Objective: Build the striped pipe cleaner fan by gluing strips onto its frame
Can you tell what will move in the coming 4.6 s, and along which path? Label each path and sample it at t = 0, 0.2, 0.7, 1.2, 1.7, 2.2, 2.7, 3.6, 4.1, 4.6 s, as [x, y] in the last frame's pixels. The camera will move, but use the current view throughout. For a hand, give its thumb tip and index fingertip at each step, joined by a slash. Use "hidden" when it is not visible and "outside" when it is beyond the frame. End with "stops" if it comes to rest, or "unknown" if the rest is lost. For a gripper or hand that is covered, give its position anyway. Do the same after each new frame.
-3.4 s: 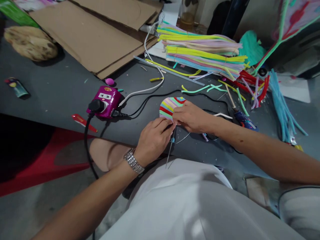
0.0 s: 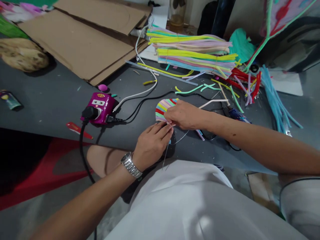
striped pipe cleaner fan: [165, 109] [167, 110] [167, 111] [166, 111] [172, 114] stops
pale pink pipe cleaner: [204, 105] [207, 107] [205, 110] [205, 109] [219, 118] [226, 126] [228, 119] [228, 119] [190, 123] [190, 122]
right hand: [171, 122]/[170, 124] [172, 124]/[172, 124] [173, 126]/[173, 127] [174, 125]/[173, 126] [187, 123]/[184, 126] [195, 125]/[190, 127] [199, 123]/[194, 126] [196, 123]/[195, 124] stops

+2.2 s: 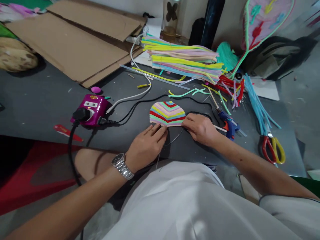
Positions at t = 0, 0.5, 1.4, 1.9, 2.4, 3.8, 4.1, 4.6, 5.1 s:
striped pipe cleaner fan: [167, 115] [168, 115] [167, 116] [167, 116] [167, 115] [167, 115] [167, 115] [168, 115] [153, 112]
pale pink pipe cleaner: [215, 127] [217, 120] [217, 120] [182, 125] [182, 124] [188, 123] [186, 118] [196, 122] [176, 133]
left hand: [161, 139]/[169, 133] [160, 139]/[169, 134] [161, 138]/[168, 133] [161, 139]/[168, 134] [161, 138]/[167, 133] [161, 138]/[169, 133] [145, 130]/[150, 124] [157, 118]/[150, 111] [134, 123]/[128, 117]
right hand: [187, 126]/[183, 128] [191, 124]/[187, 127] [188, 124]/[187, 126] [187, 124]/[187, 125] [187, 124]/[186, 124] [186, 121]/[185, 121] [186, 113]/[185, 112] [182, 105]/[181, 101] [190, 131]/[194, 130]

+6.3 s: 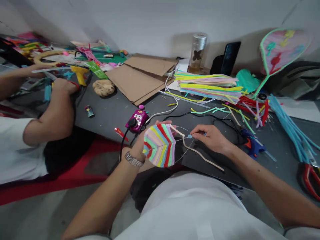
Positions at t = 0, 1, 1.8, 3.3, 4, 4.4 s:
striped pipe cleaner fan: [161, 145] [170, 150] [170, 149] [180, 157] [183, 161] [185, 160]
pale pink pipe cleaner: [191, 149] [196, 145] [191, 142] [197, 173] [201, 174] [202, 168]
left hand: [158, 122]/[171, 125] [172, 132]/[172, 129] [169, 131]/[170, 128] [177, 138]/[178, 135] [185, 146]/[184, 143] [185, 148]/[186, 144]
right hand: [193, 135]/[191, 137] [212, 139]/[215, 129] [207, 154]/[200, 153] [190, 147]/[189, 150] [190, 142]/[188, 145] [190, 140]/[188, 142]

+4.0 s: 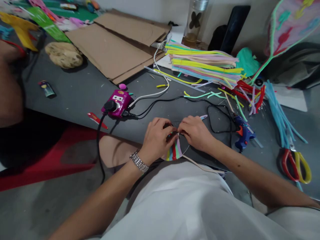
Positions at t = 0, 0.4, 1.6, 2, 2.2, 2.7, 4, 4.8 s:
pale pink pipe cleaner: [193, 162] [193, 157] [192, 156] [191, 155] [196, 156] [195, 157] [193, 155] [197, 158]
blue hot glue gun: [244, 132] [244, 132] [244, 132] [244, 132] [244, 132] [242, 133] [237, 123] [270, 123]
left hand: [176, 134]/[175, 131] [176, 136]/[177, 132] [173, 140]/[178, 133] stops
right hand: [182, 130]/[180, 133] [181, 127]/[180, 129] [166, 123]/[168, 124] [170, 119]/[169, 120] [224, 117]/[222, 118] [248, 133]/[251, 141] [185, 117]/[181, 115] [264, 125]/[258, 132]

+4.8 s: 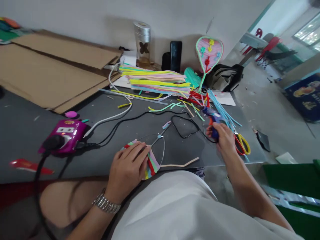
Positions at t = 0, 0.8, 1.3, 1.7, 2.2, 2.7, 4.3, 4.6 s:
pale pink pipe cleaner: [173, 165] [167, 165] [166, 164] [166, 165] [165, 165] [166, 165] [168, 164] [169, 164]
blue hot glue gun: [215, 120] [157, 142] [156, 141] [155, 141] [155, 141] [155, 141] [174, 149] [176, 155]
left hand: [146, 156]/[152, 148] [146, 157]/[150, 147] [149, 161]/[149, 148] [147, 158]/[149, 147] [145, 158]/[148, 147] [147, 158]/[149, 148] [145, 150]/[147, 147] [148, 150]/[147, 147]
right hand: [212, 122]/[212, 128] [159, 148]/[163, 143] [158, 145]/[164, 143] [157, 145]/[164, 142] [156, 144]/[165, 142] [158, 144]/[165, 142] [174, 156]/[176, 153] unknown

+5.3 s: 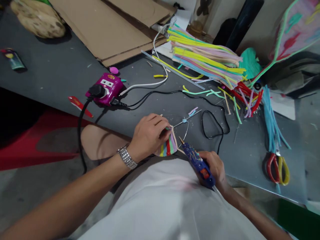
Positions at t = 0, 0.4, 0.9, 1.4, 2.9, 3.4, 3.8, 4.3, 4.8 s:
pale pink pipe cleaner: [181, 151] [179, 145] [185, 155] [185, 155] [181, 154] [186, 157] [183, 155] [178, 142] [179, 143]
blue hot glue gun: [198, 165] [202, 167] [194, 147] [192, 146] [187, 149] [196, 149] [197, 162] [198, 168] [201, 170]
right hand: [198, 162]/[195, 160] [199, 165]/[196, 164] [193, 152]/[194, 150] [193, 149]/[192, 150] [191, 148]/[191, 149] [197, 150]/[195, 149] [195, 161]/[193, 157] [195, 167]/[193, 163] [197, 167]/[194, 164]

